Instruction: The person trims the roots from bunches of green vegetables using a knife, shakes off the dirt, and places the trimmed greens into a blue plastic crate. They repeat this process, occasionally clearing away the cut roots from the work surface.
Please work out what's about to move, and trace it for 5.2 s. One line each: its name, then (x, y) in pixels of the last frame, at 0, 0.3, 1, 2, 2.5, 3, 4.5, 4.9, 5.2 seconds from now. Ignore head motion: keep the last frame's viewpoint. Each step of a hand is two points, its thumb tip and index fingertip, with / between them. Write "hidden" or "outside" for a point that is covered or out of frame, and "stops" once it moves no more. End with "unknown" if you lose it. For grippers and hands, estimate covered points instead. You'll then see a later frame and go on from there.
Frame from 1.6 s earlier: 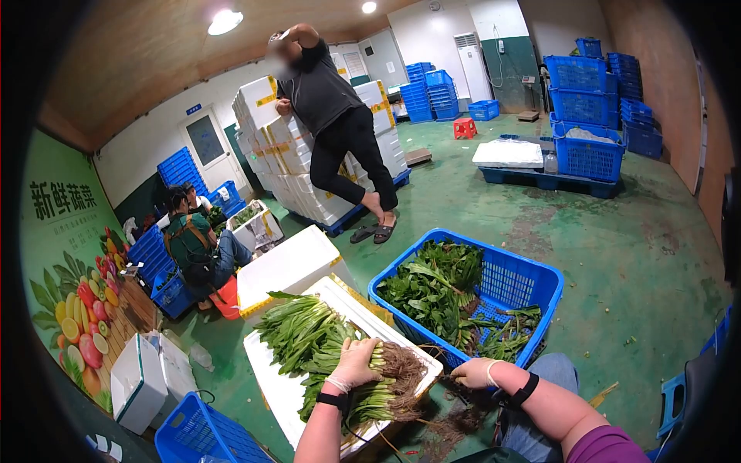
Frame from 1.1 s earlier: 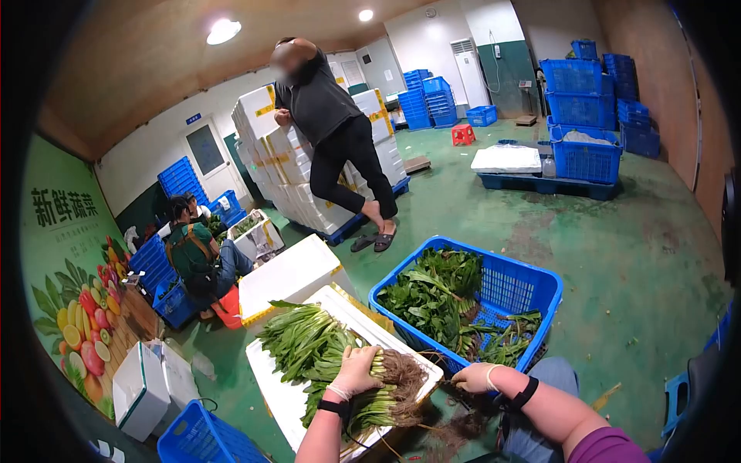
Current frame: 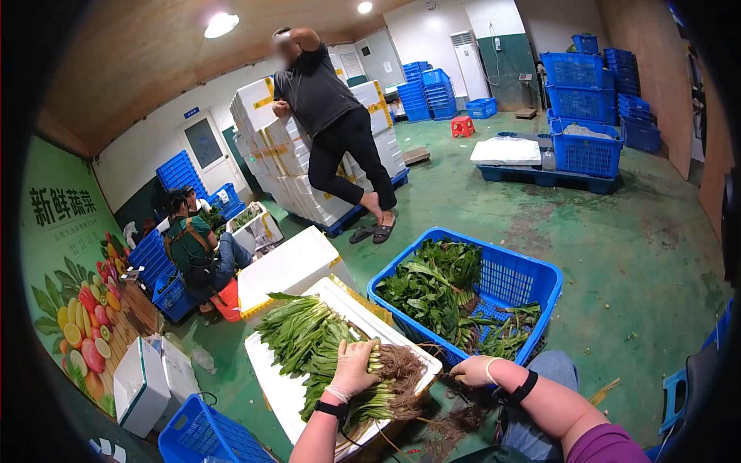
bunch of long leafy greens: (351, 359) (351, 358) (298, 334) (313, 339) (350, 372) (350, 387) stops
small knife: (446, 375) (444, 376) (440, 377) hidden hidden (418, 362) stops
left hand: (380, 376)/(377, 343) (379, 376)/(377, 343) (335, 351)/(310, 325) (312, 373)/(302, 341) (373, 382)/(357, 358) (388, 392)/(372, 371) stops

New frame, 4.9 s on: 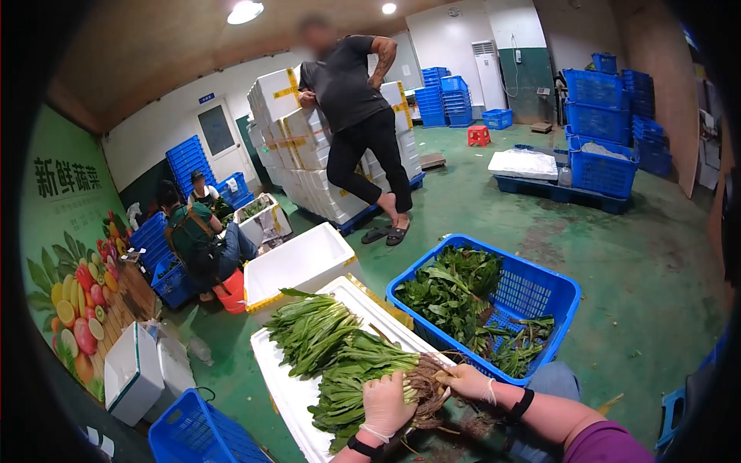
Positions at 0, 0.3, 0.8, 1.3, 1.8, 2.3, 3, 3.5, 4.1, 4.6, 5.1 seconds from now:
left hand: (414, 399)/(400, 377) (414, 400)/(401, 377) (414, 400)/(401, 377) (414, 400)/(401, 376) (413, 401)/(400, 377) (413, 401)/(400, 377) (413, 401)/(400, 377) (414, 401)/(401, 376) (414, 401)/(401, 377) (406, 392)/(389, 367) (410, 393)/(392, 363)

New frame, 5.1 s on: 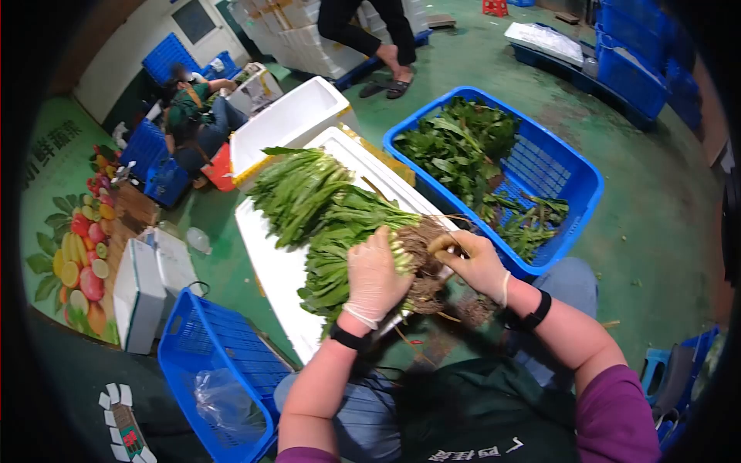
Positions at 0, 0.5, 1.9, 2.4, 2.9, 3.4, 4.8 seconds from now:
bunch of long leafy greens: (366, 262) (362, 267) (371, 264) (346, 249) (201, 270) (351, 311) (408, 306)
small knife: hidden hidden hidden hidden hidden (457, 203) (426, 220)
left hand: (408, 268)/(386, 228) (408, 275)/(387, 231) (412, 281)/(396, 240) (381, 259)/(352, 224) (195, 273)/(178, 228) (284, 241)/(334, 222) (402, 261)/(408, 231)
right hand: (438, 258)/(433, 249) (415, 274)/(421, 262) (425, 268)/(427, 259) (441, 243)/(441, 224) (430, 251)/(424, 242) (422, 226)/(409, 217) (396, 255)/(390, 231)

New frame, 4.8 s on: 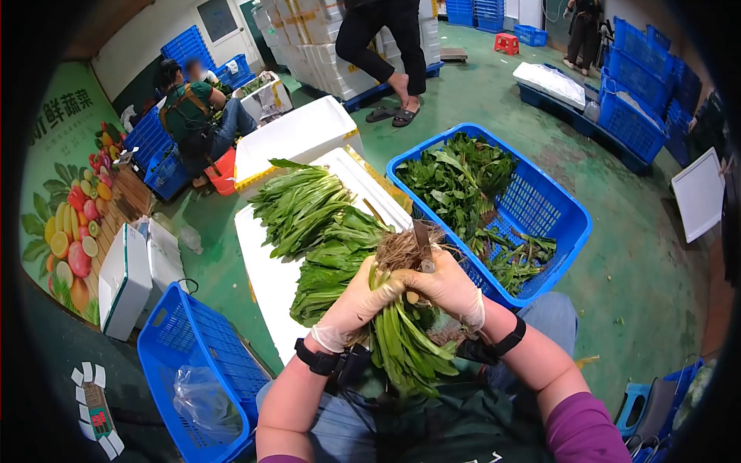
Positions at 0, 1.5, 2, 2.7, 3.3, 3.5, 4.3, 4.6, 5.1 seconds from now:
bunch of long leafy greens: (399, 322) (417, 343) (385, 323) (401, 350) (421, 346) (419, 336) (419, 336) (409, 334) (415, 349)
small knife: (424, 245) hidden (461, 242) (444, 268) (429, 282) hidden hidden hidden hidden
left hand: (400, 279)/(406, 254) (427, 319)/(432, 284) (362, 289)/(392, 262) (372, 300)/(414, 273) (400, 305)/(425, 290) (410, 304)/(426, 287) (426, 312)/(428, 285) (416, 307)/(416, 283) (429, 325)/(421, 298)
right hand: (393, 274)/(390, 252) (407, 281)/(413, 273) (438, 255)/(438, 230) (415, 287)/(414, 276) (423, 294)/(426, 279) (428, 292)/(429, 258) (428, 281)/(429, 252) (449, 289)/(442, 264) (441, 322)/(440, 312)

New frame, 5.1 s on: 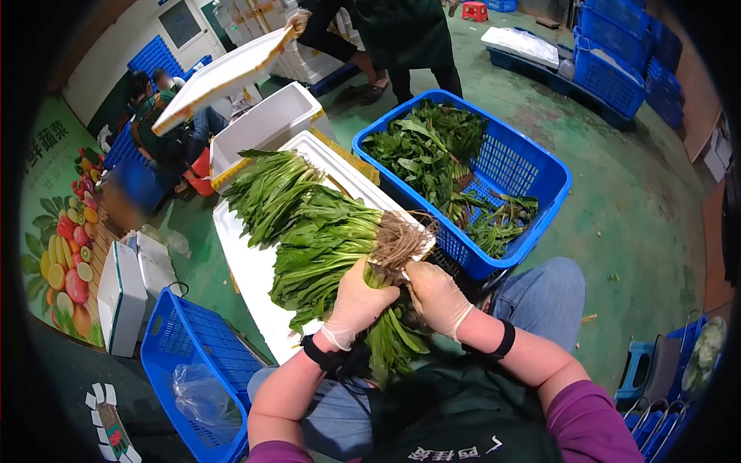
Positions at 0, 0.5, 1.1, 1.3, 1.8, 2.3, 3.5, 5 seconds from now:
bunch of long leafy greens: (386, 315) (388, 319) (400, 329) (397, 329) (392, 328) (382, 328) (406, 335) (402, 320)
small knife: hidden hidden hidden (420, 287) (402, 283) hidden (407, 283) (406, 298)
clump of brown roots: hidden hidden (448, 272) (445, 266) (424, 286) (440, 281) hidden hidden
left hand: (396, 288)/(387, 262) (398, 294)/(392, 267) (414, 309)/(409, 278) (411, 305)/(407, 273) (408, 322)/(400, 285) (398, 316)/(395, 281) (408, 321)/(413, 292) (412, 324)/(409, 287)
right hand: (410, 285)/(408, 274) (416, 287)/(416, 282) (436, 290)/(424, 272) (433, 285)/(426, 269) (419, 295)/(405, 273) (443, 281)/(439, 254) (421, 292)/(408, 263) (424, 305)/(409, 276)

